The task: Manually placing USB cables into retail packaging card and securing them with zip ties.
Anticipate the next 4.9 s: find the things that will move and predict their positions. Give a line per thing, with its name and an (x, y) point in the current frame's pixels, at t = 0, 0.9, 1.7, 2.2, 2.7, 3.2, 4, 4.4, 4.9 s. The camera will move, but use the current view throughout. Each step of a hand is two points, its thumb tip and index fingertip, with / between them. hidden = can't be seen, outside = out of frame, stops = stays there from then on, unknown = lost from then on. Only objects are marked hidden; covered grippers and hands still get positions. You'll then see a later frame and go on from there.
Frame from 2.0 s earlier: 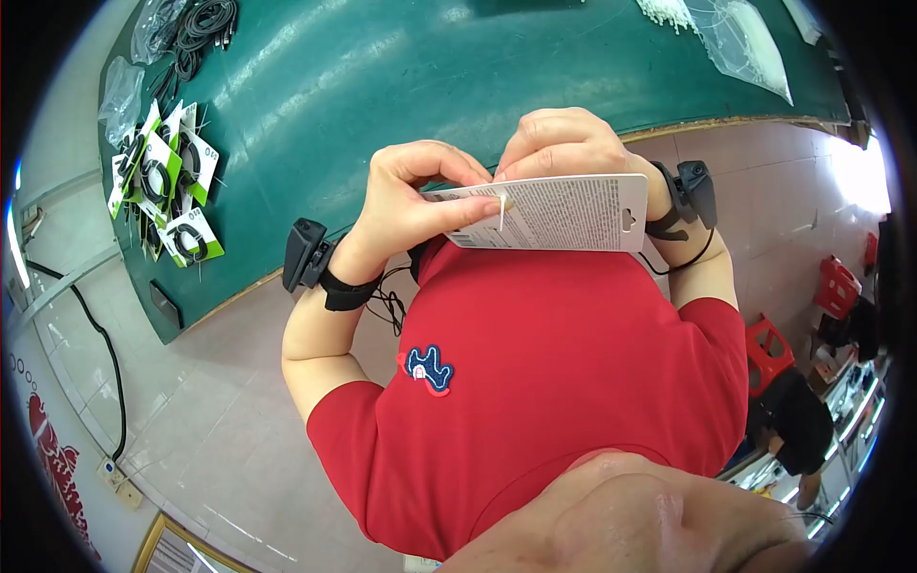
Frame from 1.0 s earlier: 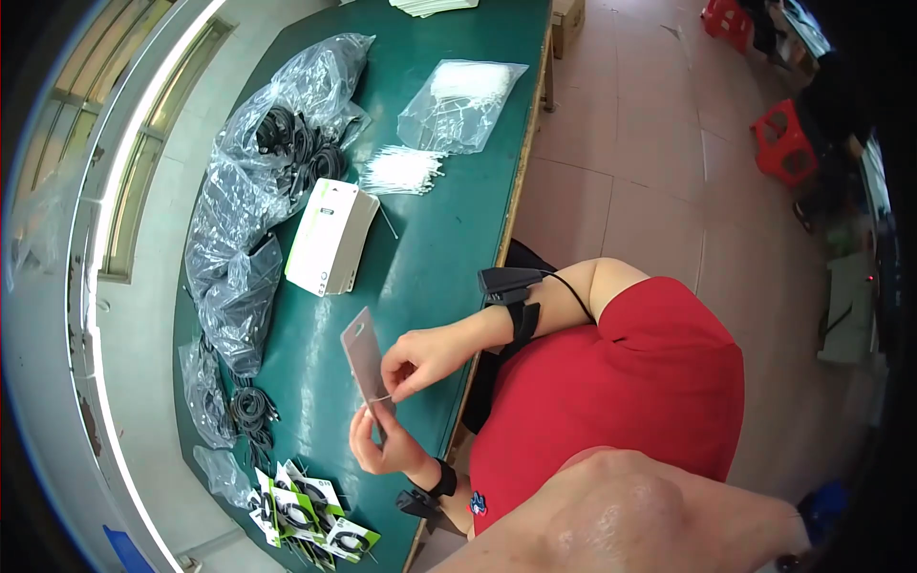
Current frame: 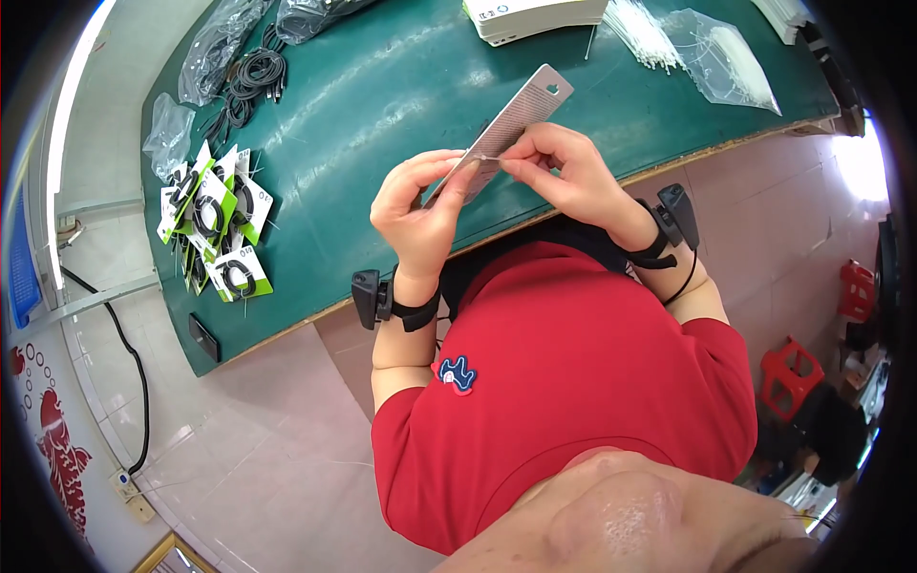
green and white packaging card: (499, 136) (522, 193) (523, 204) (526, 210) (522, 213) (520, 222) (531, 237) (540, 241) (540, 242)
coiled black USB cable: (487, 163) (503, 195) (510, 207) (519, 213) (516, 217) (516, 226) (525, 244) (532, 250) (530, 250)
white zip tie: (489, 159) hidden (527, 230) (531, 232) (532, 235) (536, 242) (543, 260) (546, 268) (544, 269)
left hand: (470, 169)/(455, 164) (520, 238)/(521, 233) (507, 212)/(506, 196) (495, 203)/(502, 183) (500, 206)/(500, 187) (507, 217)/(499, 193) (508, 236)/(509, 217) (515, 237)/(516, 223) (516, 237)/(516, 223)
right hand: (507, 171)/(507, 167) (589, 183)/(585, 170) (537, 223)/(528, 207) (535, 196)/(521, 178) (528, 198)/(518, 182) (533, 209)/(518, 196) (535, 224)/(532, 213) (595, 74)/(587, 63) (591, 45)/(589, 43)

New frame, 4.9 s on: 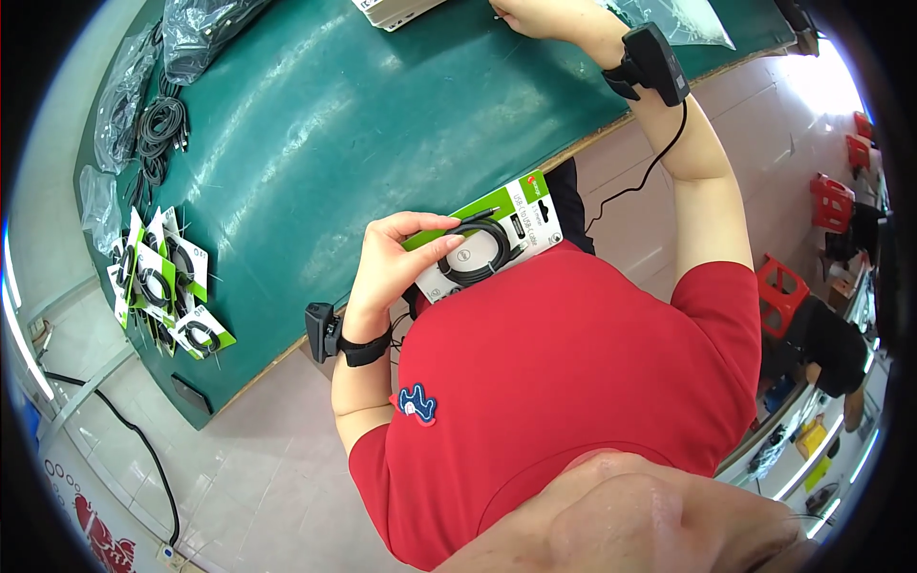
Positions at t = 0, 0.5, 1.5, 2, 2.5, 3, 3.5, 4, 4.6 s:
green and white packaging card: (481, 239) (468, 226) (468, 214) stops
white zip tie: (491, 268) (479, 254) (429, 178) stops
white zip tie: (499, 17) (470, 69) (449, 149) (451, 155) (451, 156) (447, 151) (444, 148) (437, 154) (447, 160)
left hand: (455, 241)/(452, 224) (437, 245)/(433, 222) (444, 263)/(450, 254) (450, 271)/(453, 262) (450, 268)/(454, 264) (446, 267)/(450, 260) (442, 264)/(448, 258) unknown
right hand: (505, 5)/(502, 3) (491, 15)/(477, 20) (437, 123)/(441, 123) (440, 122)/(447, 122) (438, 129)/(444, 132) (439, 114)/(449, 120) (443, 104)/(433, 108) (448, 104)/(433, 114) (431, 132)/(433, 137)

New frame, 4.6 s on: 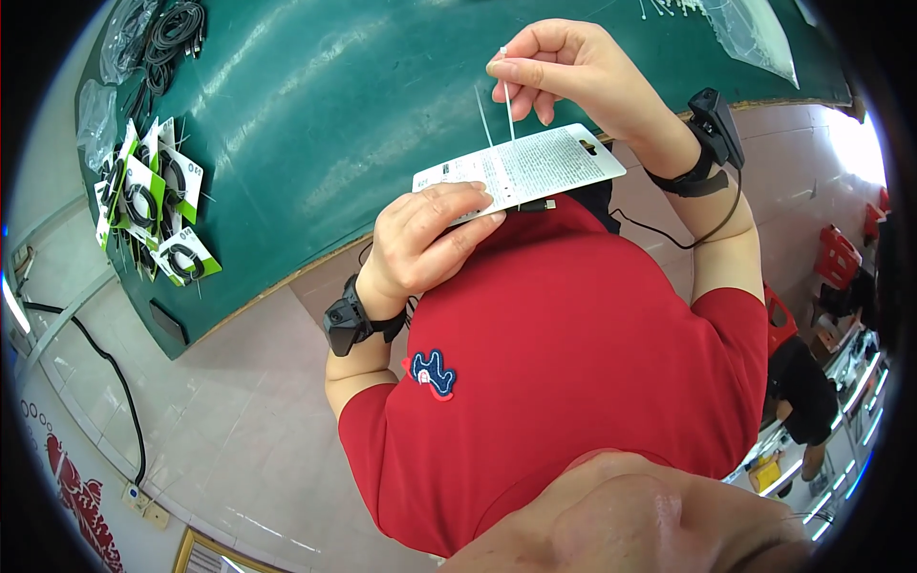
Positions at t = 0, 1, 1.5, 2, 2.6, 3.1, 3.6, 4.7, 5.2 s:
green and white packaging card: (517, 170) (518, 175) (518, 175) (515, 169) (517, 169) (517, 172) (507, 163) (536, 210) (529, 211)
white zip tie: (484, 117) (485, 121) (486, 119) (484, 113) (485, 108) (484, 103) (482, 106) (542, 237) (538, 236)
white zip tie: (509, 103) (509, 124) (510, 128) (503, 130) (510, 219) (515, 229) (519, 245) (505, 160) (552, 190)
left hand: (476, 222)/(489, 216) (483, 224)/(494, 221) (483, 222)/(494, 219) (478, 223)/(492, 212) (475, 211)/(492, 196) (479, 213)/(497, 201) (483, 200)/(494, 190) (509, 181)/(511, 155) (508, 182)/(505, 162)
right hand: (500, 68)/(497, 75) (493, 95)/(504, 99) (495, 99)/(505, 105) (492, 105)/(498, 111) (489, 162)/(502, 161) (491, 156)/(499, 159) (507, 148)/(494, 133) (512, 166)/(506, 160) (551, 194)/(531, 186)

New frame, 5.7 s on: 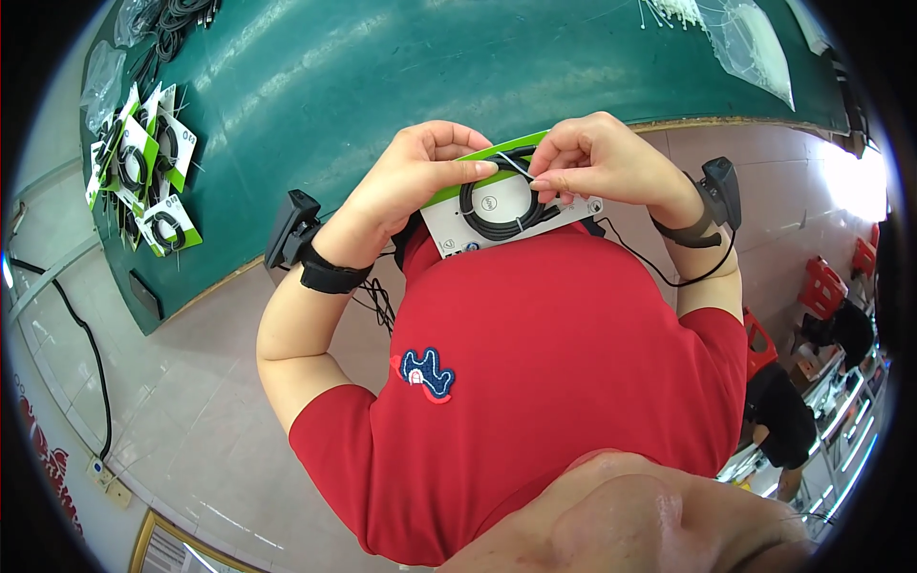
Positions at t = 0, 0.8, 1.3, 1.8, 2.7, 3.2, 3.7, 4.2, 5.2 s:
green and white packaging card: (510, 195) (496, 174) (497, 182) (499, 197) (494, 190) stops
coiled black USB cable: (502, 198) (487, 174) (488, 179) (492, 196) (488, 192) (488, 191) (490, 183) (490, 185) (494, 189)
white zip tie: (519, 225) (509, 197) (509, 205) (511, 221) (508, 220) (509, 217) (514, 208) stops
white zip tie: (519, 168) (492, 133) (490, 122) (491, 136) (483, 139) (482, 141) (481, 134) (478, 139) (481, 141)
left hand: (492, 168)/(489, 152) (473, 142)/(469, 127) (473, 144)/(467, 128) (478, 160)/(475, 142) (474, 155)/(473, 143) (471, 153)/(470, 142) (471, 146)/(470, 135) (473, 147)/(472, 136) (475, 149)/(476, 139)
right hand: (540, 185)/(542, 180) (515, 151)/(509, 148) (504, 138)/(496, 134) (505, 155)/(506, 151) (497, 149)/(501, 144) (497, 152)/(502, 147) (497, 148)/(500, 141) (497, 156)/(499, 146) (500, 155)/(503, 150)

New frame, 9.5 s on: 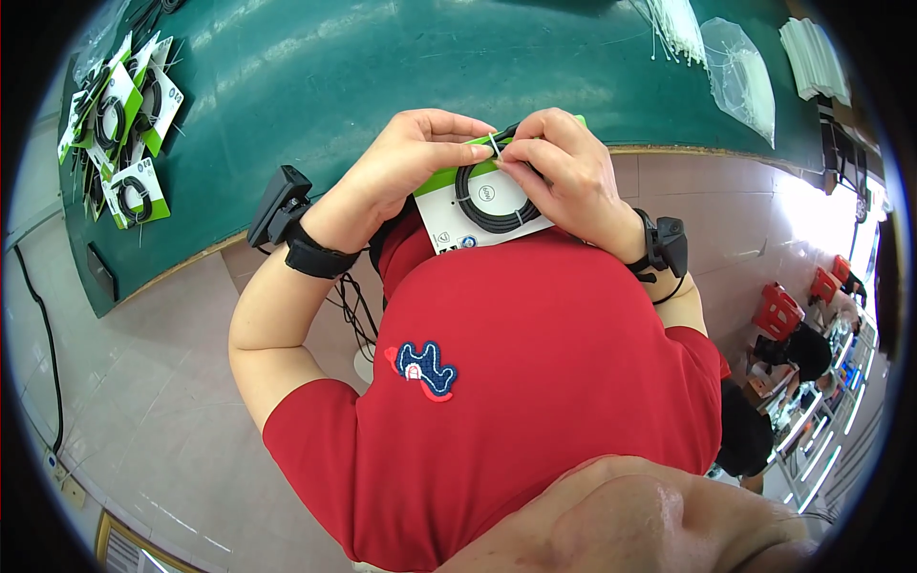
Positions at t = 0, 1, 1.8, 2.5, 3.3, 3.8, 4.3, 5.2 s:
green and white packaging card: (503, 186) (574, 129) (544, 80) (494, 51) (481, 64) (480, 65) (494, 75) (470, 21)
coiled black USB cable: (497, 191) (516, 145) (513, 102) (497, 70) (486, 75) (486, 76) (498, 85) (494, 49)
white zip tie: (519, 218) (537, 199) (552, 134) hidden hidden hidden hidden (526, 34)
white zip tie: (494, 145) (497, 87) (473, 63) (457, 53) (450, 72) (449, 72) (462, 76) (454, 70)
left hand: (489, 150)/(495, 137) (476, 90)/(498, 59) (456, 64)/(471, 38) (453, 70)/(448, 47) (448, 77)/(467, 66) (448, 75)/(466, 66) (459, 81)/(473, 74) (469, 83)/(458, 48)
right hand: (511, 163)/(517, 156) (629, 89)/(573, 48) (566, 66)/(547, 43) (514, 45)/(512, 18) (503, 126)/(499, 100) (514, 121)/(513, 101) (511, 128)/(511, 111) (519, 113)/(524, 92)

